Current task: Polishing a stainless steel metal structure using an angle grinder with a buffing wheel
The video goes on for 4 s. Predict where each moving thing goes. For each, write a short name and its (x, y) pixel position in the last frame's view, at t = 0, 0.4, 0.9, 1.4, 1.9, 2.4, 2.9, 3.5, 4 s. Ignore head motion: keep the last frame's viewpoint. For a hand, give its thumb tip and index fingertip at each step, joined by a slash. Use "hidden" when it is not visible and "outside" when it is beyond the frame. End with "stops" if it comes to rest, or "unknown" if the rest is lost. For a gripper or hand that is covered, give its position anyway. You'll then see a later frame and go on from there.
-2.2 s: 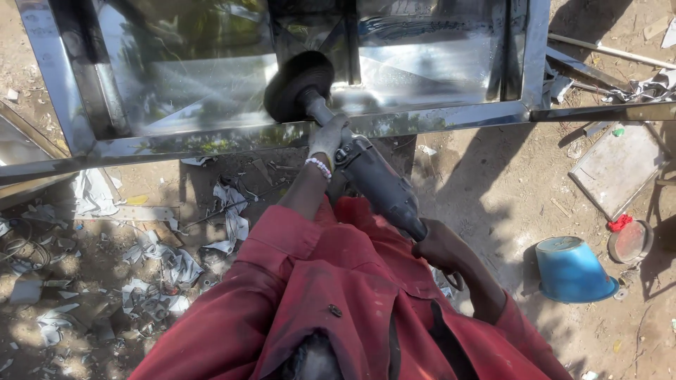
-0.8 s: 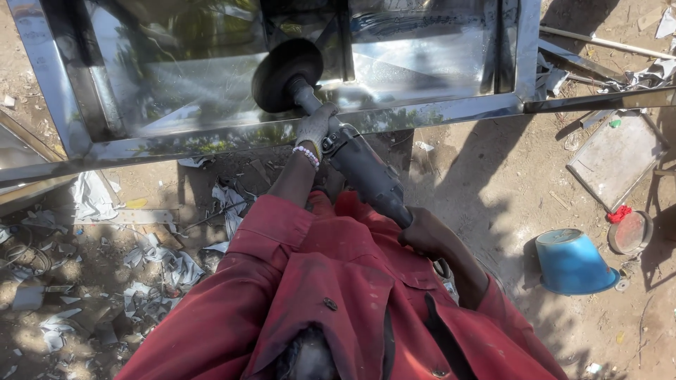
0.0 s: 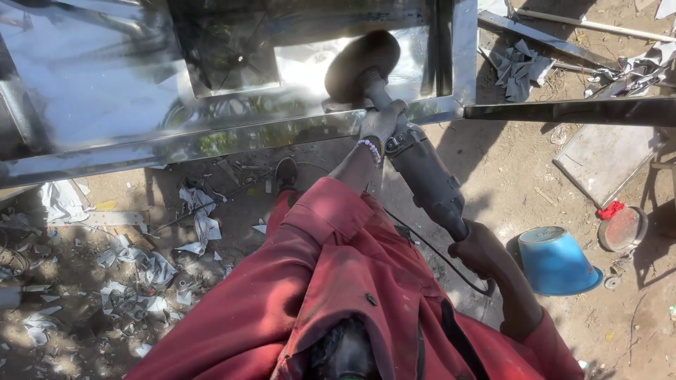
angle grinder with buffing wheel: (408, 146) (458, 141) (357, 137) (453, 132) (332, 132) (443, 146) (328, 133) (402, 126) (387, 130)
left hand: (413, 107)/(393, 117) (466, 103)/(444, 112) (346, 97)/(338, 109) (462, 85)/(440, 103) (320, 104)/(323, 104) (443, 100)/(439, 119) (322, 107)/(323, 103) (403, 83)/(385, 92) (381, 87)/(364, 93)
right hand: (451, 255)/(454, 243) (497, 254)/(501, 241) (437, 218)/(432, 204) (499, 245)/(499, 231) (413, 222)/(407, 213) (477, 262)/(480, 256) (399, 227)/(400, 209) (443, 232)/(445, 216) (453, 233)/(446, 218)

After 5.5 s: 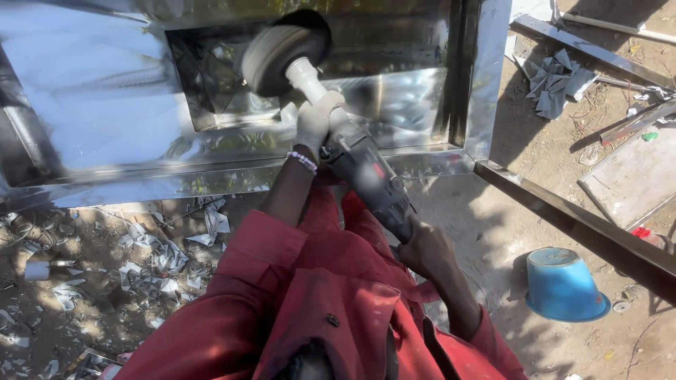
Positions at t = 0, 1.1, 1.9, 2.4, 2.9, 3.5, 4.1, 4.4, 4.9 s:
angle grinder with buffing wheel: (346, 142) (356, 138) (356, 165) (323, 134) (420, 132) (349, 140) (375, 128) (306, 127) (438, 132)
left hand: (345, 98)/(337, 97) (351, 90)/(340, 94) (337, 126)/(336, 132) (315, 85)/(307, 95) (437, 81)/(412, 82) (350, 83)/(342, 87) (380, 66)/(368, 71) (302, 71)/(284, 78) (464, 70)/(433, 72)
right hand: (404, 248)/(406, 234) (410, 239)/(418, 224) (444, 259)/(442, 248) (397, 230)/(394, 211) (421, 252)/(430, 239) (378, 246)/(386, 231) (400, 237)/(401, 219) (365, 226)/(367, 205) (438, 241)/(448, 228)

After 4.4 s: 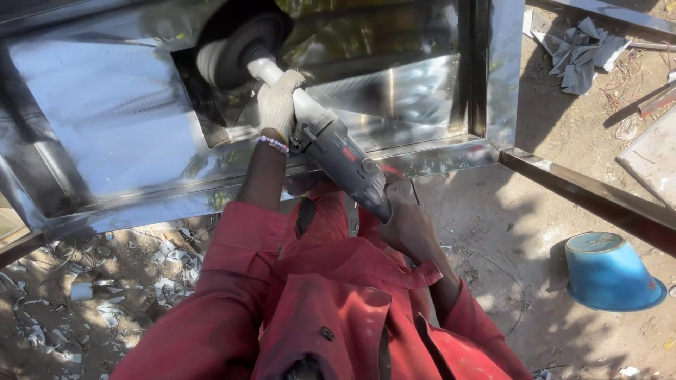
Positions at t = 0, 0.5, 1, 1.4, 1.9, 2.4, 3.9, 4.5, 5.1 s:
angle grinder with buffing wheel: (320, 133) (457, 123) (375, 117) (414, 116) (353, 126) (348, 132) (398, 97) (351, 96) (343, 131)
left hand: (311, 77)/(294, 86) (481, 55)/(447, 61) (377, 48)/(352, 61) (425, 51)/(400, 56) (347, 53)/(325, 68) (342, 59)/(313, 75) (435, 44)/(411, 57) (402, 69)/(405, 55) (401, 127)/(406, 112)
right hand: (389, 228)/(389, 207) (468, 238)/(477, 223) (420, 219)/(422, 197) (445, 229)/(450, 211) (408, 213)/(407, 192) (401, 224)/(403, 208) (358, 223)/(370, 218) (240, 158)/(246, 158) (230, 115)/(238, 111)

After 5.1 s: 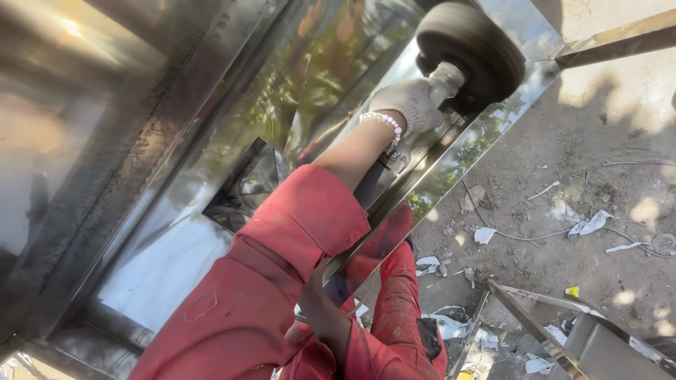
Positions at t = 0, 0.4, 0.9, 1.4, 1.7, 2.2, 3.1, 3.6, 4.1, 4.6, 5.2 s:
angle grinder with buffing wheel: (387, 164) (353, 120) (362, 123) (345, 112) (370, 111) (336, 211) (421, 160) (515, 88) (378, 183) (517, 84) (433, 147)
left hand: (438, 117)/(429, 102) (405, 62)/(391, 47) (416, 72)/(401, 59) (377, 51)/(381, 54) (405, 31)/(380, 15) (312, 145)/(316, 146) (372, 99)/(365, 121) (476, 10)/(468, 33) (325, 136)/(325, 146) (466, 21)/(451, 48) (381, 97)/(371, 121)
right hand: (285, 225)/(289, 216) (283, 212)/(282, 216) (293, 228)/(289, 224) (292, 231)/(299, 222) (353, 246)/(364, 233) (407, 309)/(406, 304) (526, 238)/(521, 222) (617, 196)/(604, 168) (511, 225)/(475, 200) (639, 182)/(613, 153) (572, 213)/(548, 179)

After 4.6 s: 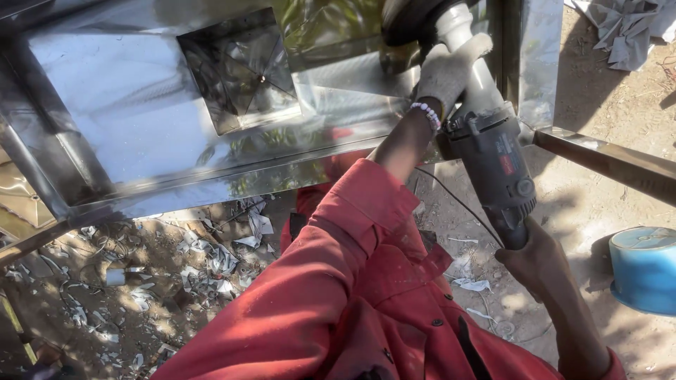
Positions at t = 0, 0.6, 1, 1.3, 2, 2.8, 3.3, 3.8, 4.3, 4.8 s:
angle grinder with buffing wheel: (484, 129) (397, 134) (443, 144) (350, 155) (364, 169) (456, 202) (416, 199) (484, 187) (424, 167) (476, 143)
left hand: (480, 42)/(465, 62) (388, 59)/(369, 76) (438, 63)/(422, 75) (335, 96)/(341, 104) (349, 111)/(352, 110) (455, 140)/(446, 156) (410, 144)/(410, 153) (483, 129)/(480, 145) (408, 126)/(407, 131) (464, 75)/(453, 94)
right hand: (498, 257)/(503, 230) (447, 250)/(453, 219) (479, 260)/(487, 234) (428, 257)/(429, 219) (435, 267)/(445, 263) (477, 334)/(489, 322) (459, 327)/(473, 320) (512, 316)/(515, 294) (487, 286)/(487, 262) (529, 268)/(523, 242)

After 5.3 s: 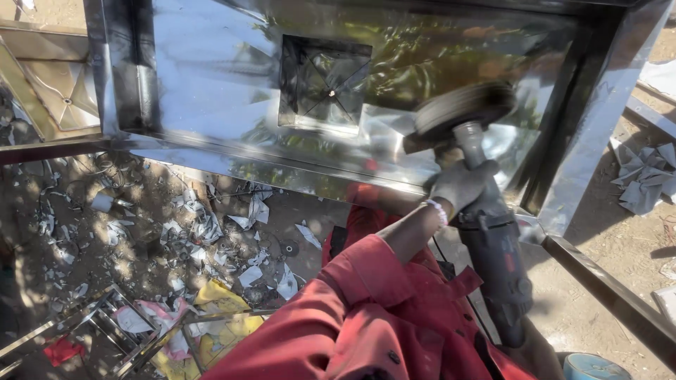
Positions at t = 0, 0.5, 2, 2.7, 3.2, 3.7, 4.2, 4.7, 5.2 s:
angle grinder with buffing wheel: (486, 224) (413, 188) (502, 133) (520, 122) (446, 101) (489, 109) (414, 99) (345, 87) (199, 66)
left hand: (497, 164)/(484, 178) (407, 135)/(401, 148) (559, 71)/(531, 88) (587, 41)/(556, 66) (482, 22)/(462, 40) (534, 36)/(503, 45) (436, 29)/(417, 37) (362, 21)/(356, 30) outside/(212, 8)
right hand: (483, 341)/(505, 313) (469, 298)/(469, 276) (441, 246)/(456, 243) (451, 223)/(468, 224) (424, 204)/(439, 198) (445, 213)/(461, 212) (392, 200)/(408, 197) (315, 183)/(332, 181) (178, 157)/(200, 154)

